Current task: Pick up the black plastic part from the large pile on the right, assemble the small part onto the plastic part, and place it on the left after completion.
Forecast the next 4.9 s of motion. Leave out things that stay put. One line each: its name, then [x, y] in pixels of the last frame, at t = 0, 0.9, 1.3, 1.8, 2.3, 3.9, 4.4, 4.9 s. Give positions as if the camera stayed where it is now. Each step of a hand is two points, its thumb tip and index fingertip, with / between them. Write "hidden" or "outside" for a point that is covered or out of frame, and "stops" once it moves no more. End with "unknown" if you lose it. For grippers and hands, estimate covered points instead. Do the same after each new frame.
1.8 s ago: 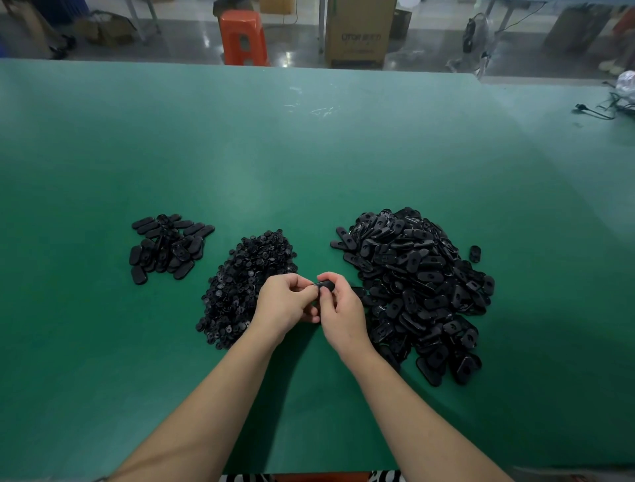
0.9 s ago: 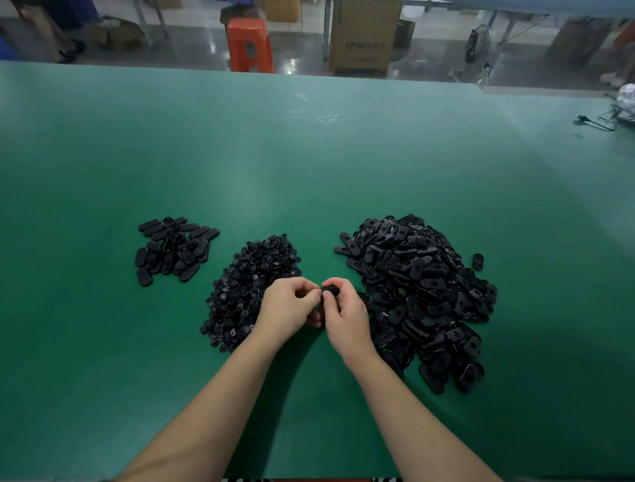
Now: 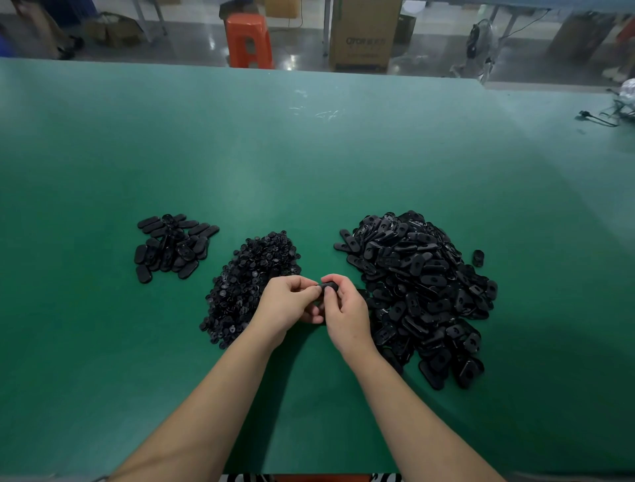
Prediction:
black oval plastic part: [328, 286] [327, 288] [329, 286] [329, 287] [234, 239] hidden hidden hidden
black oval plastic part: hidden hidden hidden hidden hidden [342, 250] [323, 286] [318, 285]
left hand: [317, 291]/[320, 294] [316, 291]/[318, 296] [315, 287]/[321, 293] [314, 288]/[319, 292] [230, 245]/[230, 245] [344, 251]/[337, 251] [316, 293]/[322, 281] [309, 295]/[308, 281]
right hand: [328, 289]/[321, 284] [324, 291]/[318, 284] [325, 289]/[321, 284] [325, 290]/[320, 286] [316, 287]/[314, 279] [314, 294]/[311, 292] [330, 279]/[321, 286] [330, 285]/[321, 277]

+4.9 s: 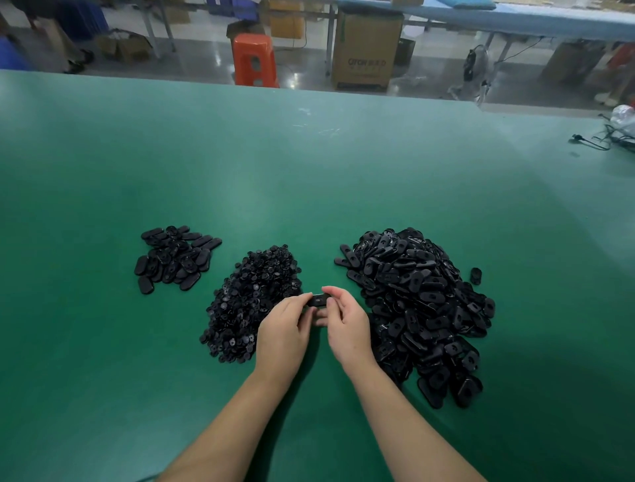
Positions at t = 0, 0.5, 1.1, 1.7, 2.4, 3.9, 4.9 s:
left hand: [309, 310]/[308, 295] [277, 282]/[270, 270] [272, 279]/[271, 281] [281, 281]/[289, 276] [304, 297]/[309, 291] [309, 296]/[311, 298] [317, 296]/[321, 292]

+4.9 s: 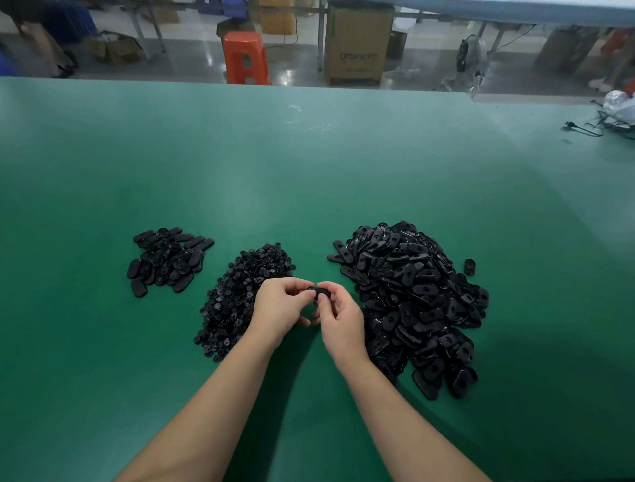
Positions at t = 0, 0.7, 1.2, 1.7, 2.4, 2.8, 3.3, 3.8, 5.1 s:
black oval plastic part: [319, 292] [321, 295] [320, 297] [309, 288] [223, 269] [178, 260] stops
black oval plastic part: hidden hidden hidden hidden hidden hidden hidden [312, 261] [309, 299]
left hand: [311, 293]/[314, 289] [314, 297]/[312, 299] [307, 293]/[312, 297] [298, 288]/[299, 288] [191, 253]/[184, 238] [349, 278]/[361, 271] [344, 279]/[360, 269] [311, 266]/[323, 269] [298, 286]/[303, 275]
right hand: [321, 297]/[316, 290] [321, 298]/[315, 291] [318, 297]/[314, 294] [313, 294]/[317, 287] [307, 299]/[306, 298] [340, 299]/[324, 299] [339, 307]/[323, 308] [318, 302]/[310, 297] [306, 300]/[305, 293]

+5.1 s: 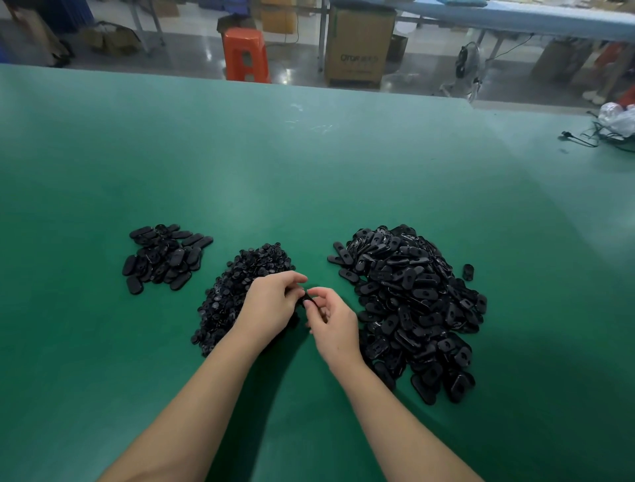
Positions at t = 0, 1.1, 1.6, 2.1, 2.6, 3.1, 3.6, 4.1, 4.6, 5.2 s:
black oval plastic part: [309, 300] [319, 295] [317, 295] [322, 300] [323, 308] [321, 309] [320, 309] [319, 307] [317, 310] [322, 312]
left hand: [298, 287]/[303, 276] [260, 279]/[262, 278] [267, 281]/[270, 279] [307, 309]/[317, 301] [308, 317]/[313, 302] [305, 317]/[312, 313] [304, 310]/[308, 308] [311, 312]/[313, 310] [309, 312]/[310, 316] [315, 318]/[316, 302]
right hand: [306, 302]/[305, 294] [324, 298]/[319, 289] [322, 299]/[317, 289] [325, 302]/[320, 293] [332, 311]/[324, 302] [329, 312]/[323, 301] [326, 313]/[322, 302] [326, 315]/[320, 302] [322, 318]/[315, 307] [328, 315]/[324, 308]

